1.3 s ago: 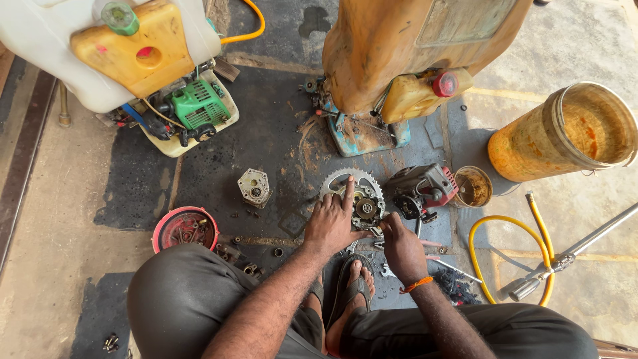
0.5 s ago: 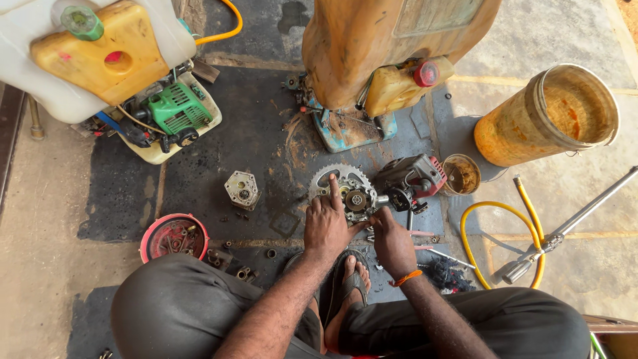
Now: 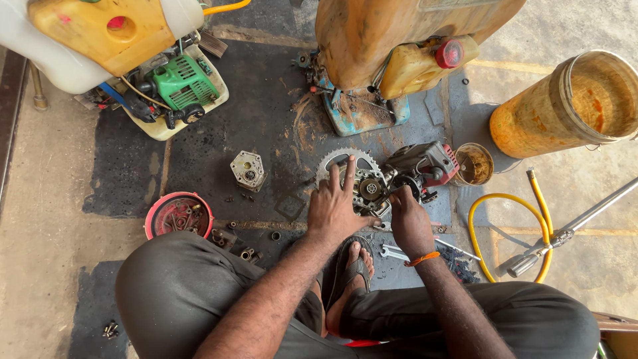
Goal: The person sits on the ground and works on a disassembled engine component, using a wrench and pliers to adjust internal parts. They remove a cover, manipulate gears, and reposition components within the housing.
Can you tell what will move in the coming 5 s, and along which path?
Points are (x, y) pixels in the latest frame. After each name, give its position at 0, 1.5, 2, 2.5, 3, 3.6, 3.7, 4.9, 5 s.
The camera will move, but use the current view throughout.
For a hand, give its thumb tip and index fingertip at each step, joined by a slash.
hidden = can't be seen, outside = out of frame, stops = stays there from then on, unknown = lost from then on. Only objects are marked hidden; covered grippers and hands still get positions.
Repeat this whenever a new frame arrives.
left hand: (380, 227)/(347, 159) (380, 231)/(357, 160) (381, 226)/(352, 160) (379, 226)/(353, 161) (379, 221)/(345, 166) (371, 222)/(369, 162) (371, 221)/(369, 163) (371, 216)/(351, 158) (371, 217)/(351, 159)
right hand: (392, 198)/(396, 197) (385, 205)/(389, 205) (384, 206)/(391, 207) (382, 206)/(389, 211) (382, 205)/(389, 207) stops

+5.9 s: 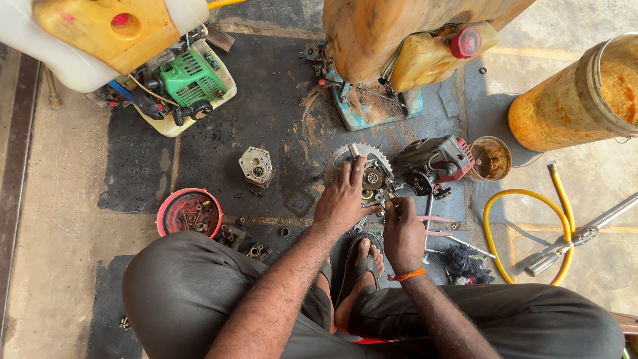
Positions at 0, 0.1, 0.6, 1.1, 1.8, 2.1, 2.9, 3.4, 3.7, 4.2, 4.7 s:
right hand: (390, 201)/(397, 203) (391, 199)/(397, 200) (391, 197)/(394, 202) (391, 194)/(386, 202) (393, 197)/(387, 206) (390, 202)/(392, 204) (388, 203)/(390, 207) (389, 201)/(385, 211) (390, 201)/(386, 209) (389, 203)/(392, 201) (395, 207)/(396, 200)

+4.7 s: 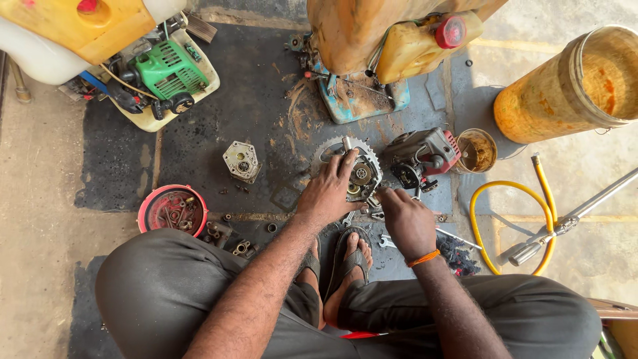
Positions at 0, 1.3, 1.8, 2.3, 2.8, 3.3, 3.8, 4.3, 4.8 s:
metal gear housing with bearings: (360, 177) (357, 173) (355, 173) (359, 174) (359, 175) (355, 175) (360, 179) (366, 179) (376, 175)
pink-handled pliers: (423, 220) (423, 220) (423, 220) (423, 220) (423, 220) (423, 220) (396, 214) (401, 232) (385, 212)
broken gray gasket piece: hidden (349, 156) (295, 94) (282, 142) stops
left hand: (366, 211)/(353, 148) (347, 191)/(348, 184) (329, 149)/(299, 99) (366, 215)/(358, 136) (366, 211)/(353, 138) (363, 183)/(335, 132) (372, 214)/(345, 143) (380, 207)/(347, 145) (385, 197)/(353, 147)
right hand: (382, 201)/(383, 194) (382, 193)/(384, 191) (384, 196)/(385, 192) (383, 198)/(383, 188) (401, 187)/(402, 187) (383, 240)/(389, 240) (402, 214)/(399, 196) (405, 236)/(402, 225) (425, 213)/(450, 230)

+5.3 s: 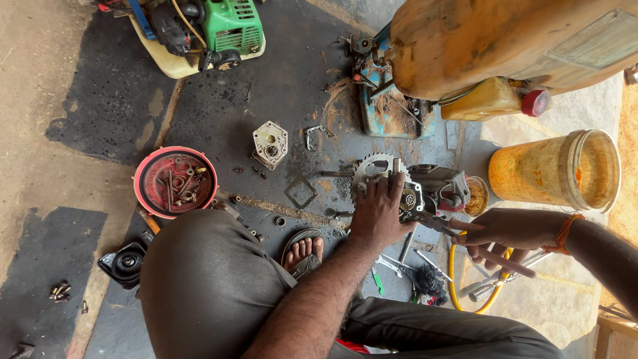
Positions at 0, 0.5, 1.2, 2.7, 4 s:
metal gear housing with bearings: (406, 199) (407, 201) (404, 202) (376, 195) (380, 195)
pink-handled pliers: (463, 237) (463, 234) (457, 236) (409, 257) (408, 256)
left hand: (414, 227)/(396, 171) (414, 228)/(397, 171) (416, 224)/(397, 171) (385, 228)/(391, 165) (379, 231)/(394, 166)
right hand: (458, 238)/(478, 257) (452, 227)/(470, 246) (465, 251)/(461, 256) (400, 261)/(377, 270) (400, 262)/(381, 269)

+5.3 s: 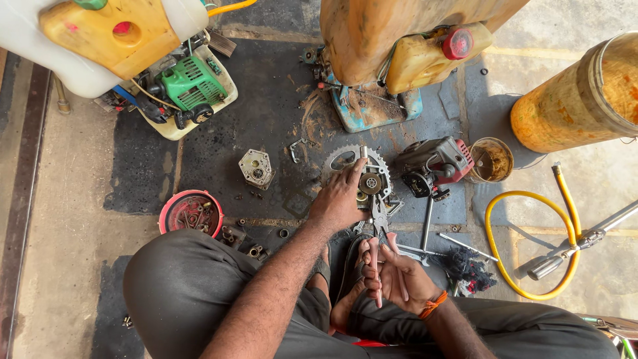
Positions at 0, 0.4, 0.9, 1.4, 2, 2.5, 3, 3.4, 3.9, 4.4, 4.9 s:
metal gear housing with bearings: (369, 185) (369, 185) (374, 186) (378, 187) (381, 186) (383, 188) (388, 189) (390, 188) (381, 186) (366, 183) (364, 183)
pink-handled pliers: (382, 239) (399, 231) (402, 232) (393, 237) (399, 243) (437, 250) (418, 246) (418, 242) (456, 252) (432, 246) (452, 242)
left hand: (371, 217)/(361, 155) (373, 221)/(363, 155) (378, 224)/(367, 155) (376, 224)/(368, 155) (385, 221)/(371, 157) (375, 202)/(382, 158) (381, 201)/(391, 166) (381, 205)/(393, 169) (378, 212)/(372, 157) (381, 213)/(350, 156) (377, 213)/(347, 156)
right hand: (386, 246)/(367, 255) (405, 238)/(395, 258) (418, 247)/(401, 255) (407, 237)/(389, 255) (413, 245)/(396, 258) (449, 261)/(444, 256) (426, 241)/(431, 253) (426, 244)/(432, 256) (459, 268)/(460, 258) (414, 247)/(419, 238) (434, 240)/(443, 242)

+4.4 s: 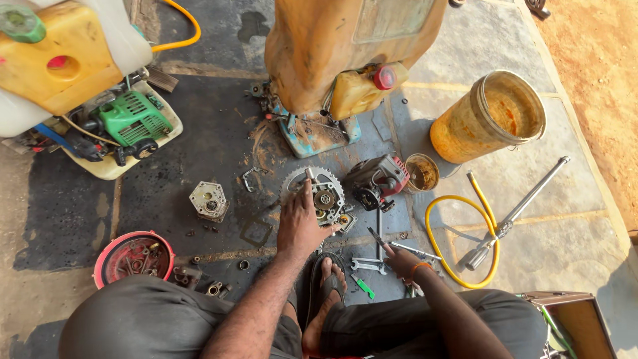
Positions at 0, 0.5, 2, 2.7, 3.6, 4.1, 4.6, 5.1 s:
pink-handled pliers: (389, 251) (407, 243) hidden (382, 242) stops
small green utility knife: (364, 287) (364, 287) (361, 225) (349, 212) hidden hidden hidden hidden
right hand: (372, 256)/(376, 248) (388, 248)/(395, 249) (363, 226)/(357, 228) (346, 214)/(352, 216) (347, 213)/(346, 222) stops

